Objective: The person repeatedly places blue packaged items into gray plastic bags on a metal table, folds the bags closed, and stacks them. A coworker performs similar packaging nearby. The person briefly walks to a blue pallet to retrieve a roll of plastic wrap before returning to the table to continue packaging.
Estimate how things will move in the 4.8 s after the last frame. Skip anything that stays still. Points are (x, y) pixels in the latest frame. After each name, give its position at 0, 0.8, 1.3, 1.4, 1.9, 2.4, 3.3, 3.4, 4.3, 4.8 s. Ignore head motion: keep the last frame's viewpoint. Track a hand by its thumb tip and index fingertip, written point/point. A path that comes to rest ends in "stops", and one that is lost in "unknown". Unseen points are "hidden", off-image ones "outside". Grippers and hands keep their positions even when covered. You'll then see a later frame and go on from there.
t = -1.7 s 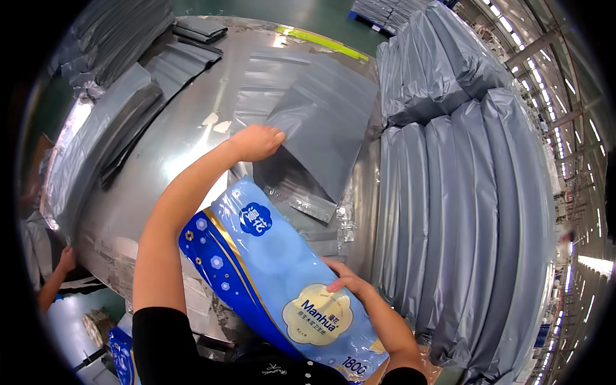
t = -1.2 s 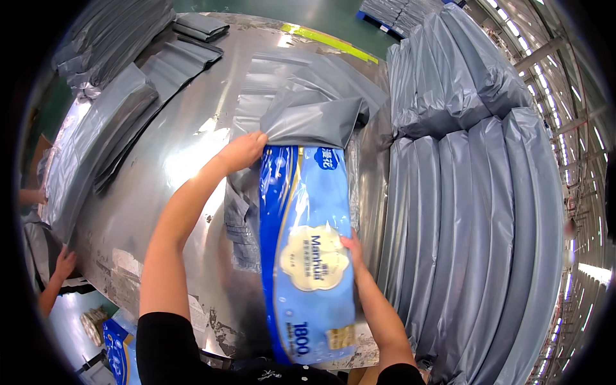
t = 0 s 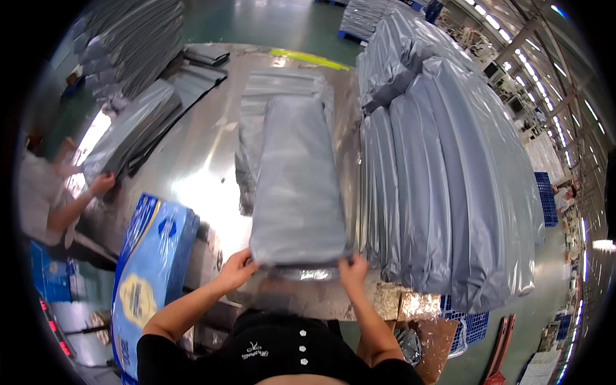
gray plastic mailer bag: (298, 183) (291, 189) (291, 190) (290, 189) (288, 191) (288, 195) (291, 194) (291, 194) (303, 162) (292, 158)
left hand: (256, 272)/(259, 267) (246, 280)/(248, 280) (255, 277)/(254, 279) (255, 277)/(255, 279) (251, 283)/(253, 284) (247, 275)/(247, 276) (235, 284)/(232, 275) (239, 278)/(243, 266) (251, 226)/(257, 228) (250, 174)/(234, 175)
right hand: (335, 264)/(341, 263) (250, 286)/(253, 280) (260, 282)/(261, 282) (261, 281)/(261, 281) (275, 284)/(275, 280) (266, 294)/(267, 291) (429, 320)/(432, 320) (456, 333)/(455, 336) (328, 224)/(329, 222) (333, 224)/(326, 215)

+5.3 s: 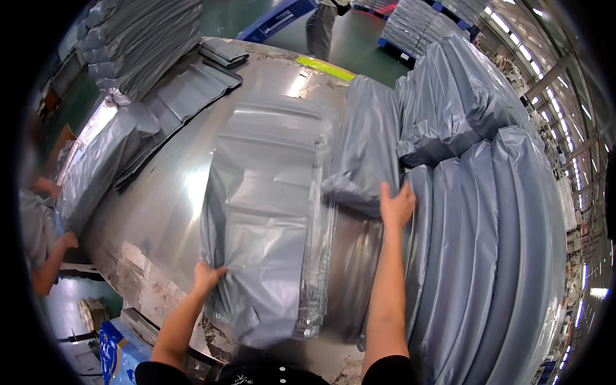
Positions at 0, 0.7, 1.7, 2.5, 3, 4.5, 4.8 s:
gray plastic mailer bag: (366, 144) (372, 125) stops
blue Manhua tissue pack: (120, 358) (120, 358) outside outside outside outside outside
gray plastic mailer bag: (258, 241) (242, 246) hidden (235, 268) (242, 275) (251, 255) (257, 249)
left hand: (226, 268)/(215, 266) (184, 297)/(163, 282) (104, 383)/outside (231, 343)/(217, 326) (217, 326)/(215, 322) (215, 326)/(213, 297) (224, 314)/(226, 299)
right hand: (380, 185)/(397, 175) (264, 262)/(259, 246) outside outside/(393, 379) outside outside outside

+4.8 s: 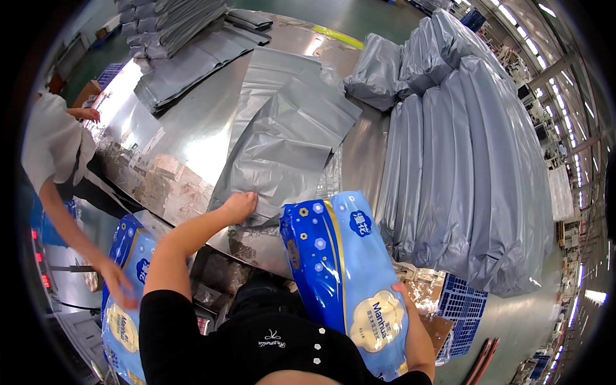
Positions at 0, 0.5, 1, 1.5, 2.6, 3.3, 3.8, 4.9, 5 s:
blue Manhua tissue pack: (346, 284) (323, 286) (319, 276) (338, 262) (303, 257) hidden hidden hidden hidden
gray plastic mailer bag: (287, 149) (305, 148) (302, 144) (303, 143) (316, 129) (311, 150) (307, 156) (307, 167) (308, 164)
left hand: (249, 215)/(252, 200) (272, 209)/(278, 198) (271, 194)/(282, 184) (279, 186)/(271, 186) (283, 229)/(271, 199) (267, 236)/(267, 232) (256, 252)/(251, 257) (272, 246)/(281, 246) (268, 245)/(275, 244)
right hand: (382, 291)/(369, 287) (358, 284)/(346, 284) (347, 268)/(334, 271) (362, 246)/(347, 247) (335, 241)/(345, 224) (335, 229)/(348, 219) (297, 227)/(301, 218) (345, 266)/(338, 258) (345, 262)/(338, 255)

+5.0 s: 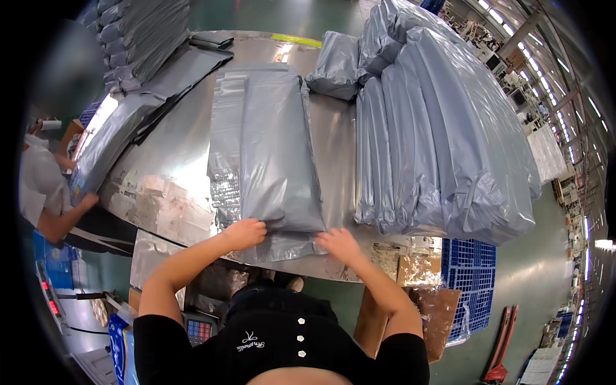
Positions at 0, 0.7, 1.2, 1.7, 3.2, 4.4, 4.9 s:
gray plastic mailer bag: (281, 159) (277, 144) (328, 59) (332, 52) stops
blue Manhua tissue pack: (120, 354) (120, 354) (120, 354) (120, 354) (258, 132) (284, 145) (264, 216)
gray plastic mailer bag: hidden hidden (256, 129) (256, 129) (266, 125) (260, 142) (262, 130)
left hand: (256, 241)/(262, 239) (245, 188)/(244, 182) (293, 75)/(286, 60) (99, 232)/(97, 231) (258, 114)/(257, 110) (245, 189)/(254, 180) (238, 153)/(233, 153)
right hand: (333, 247)/(325, 240) (311, 181)/(314, 179) (369, 91)/(364, 88) (257, 205)/(257, 202) (331, 201)/(356, 163) (386, 213)/(375, 189) (339, 226)/(330, 226)

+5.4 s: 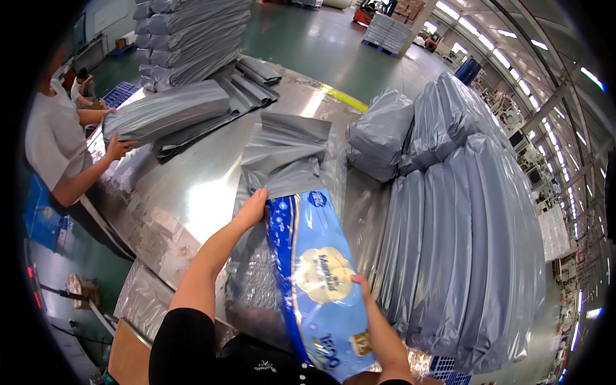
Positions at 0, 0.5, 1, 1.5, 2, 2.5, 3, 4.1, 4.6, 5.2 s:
blue Manhua tissue pack: (316, 274) (288, 240) (276, 329) hidden hidden hidden hidden hidden hidden hidden
gray plastic mailer bag: (286, 159) (285, 144) (285, 238) (297, 217) (306, 234) (295, 220) (302, 217) (305, 204) (304, 188) (395, 119)
left hand: (262, 203)/(264, 196) (260, 190)/(255, 192) (229, 318)/(232, 313) (244, 287)/(245, 290) (261, 337)/(259, 336) (256, 302)/(250, 304) (253, 298)/(255, 297) (244, 268)/(243, 265) (273, 234)/(265, 222) (356, 131)/(354, 124)
right hand: (348, 278)/(334, 272) (323, 183)/(329, 176) (316, 325)/(315, 322) (325, 302)/(330, 303) (294, 322)/(295, 316) (286, 290)/(283, 283) (263, 304)/(264, 301) (345, 281)/(345, 278) (330, 242)/(325, 235) (431, 163)/(430, 159)

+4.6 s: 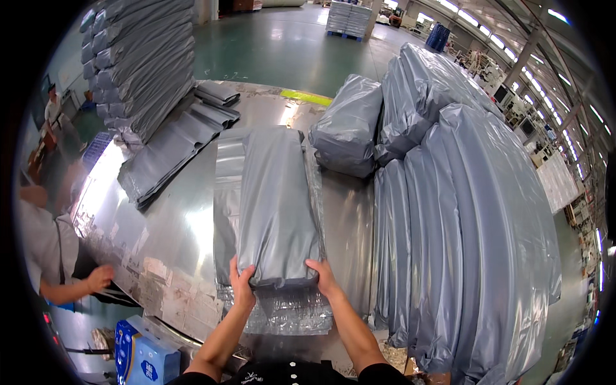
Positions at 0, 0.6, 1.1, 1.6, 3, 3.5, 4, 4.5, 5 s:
gray plastic mailer bag: (279, 207) (360, 109) (363, 114) (363, 114) hidden hidden hidden hidden hidden
gray plastic mailer bag: hidden (291, 194) (288, 189) (275, 197) hidden hidden hidden hidden hidden
left hand: (250, 265)/(243, 252) (306, 139)/(308, 129) (266, 261)/(263, 239) (265, 276)/(243, 252) outside outside unknown
right hand: (314, 259)/(310, 251) (405, 152)/(406, 146) (314, 209)/(339, 196) (285, 248)/(289, 246) outside unknown

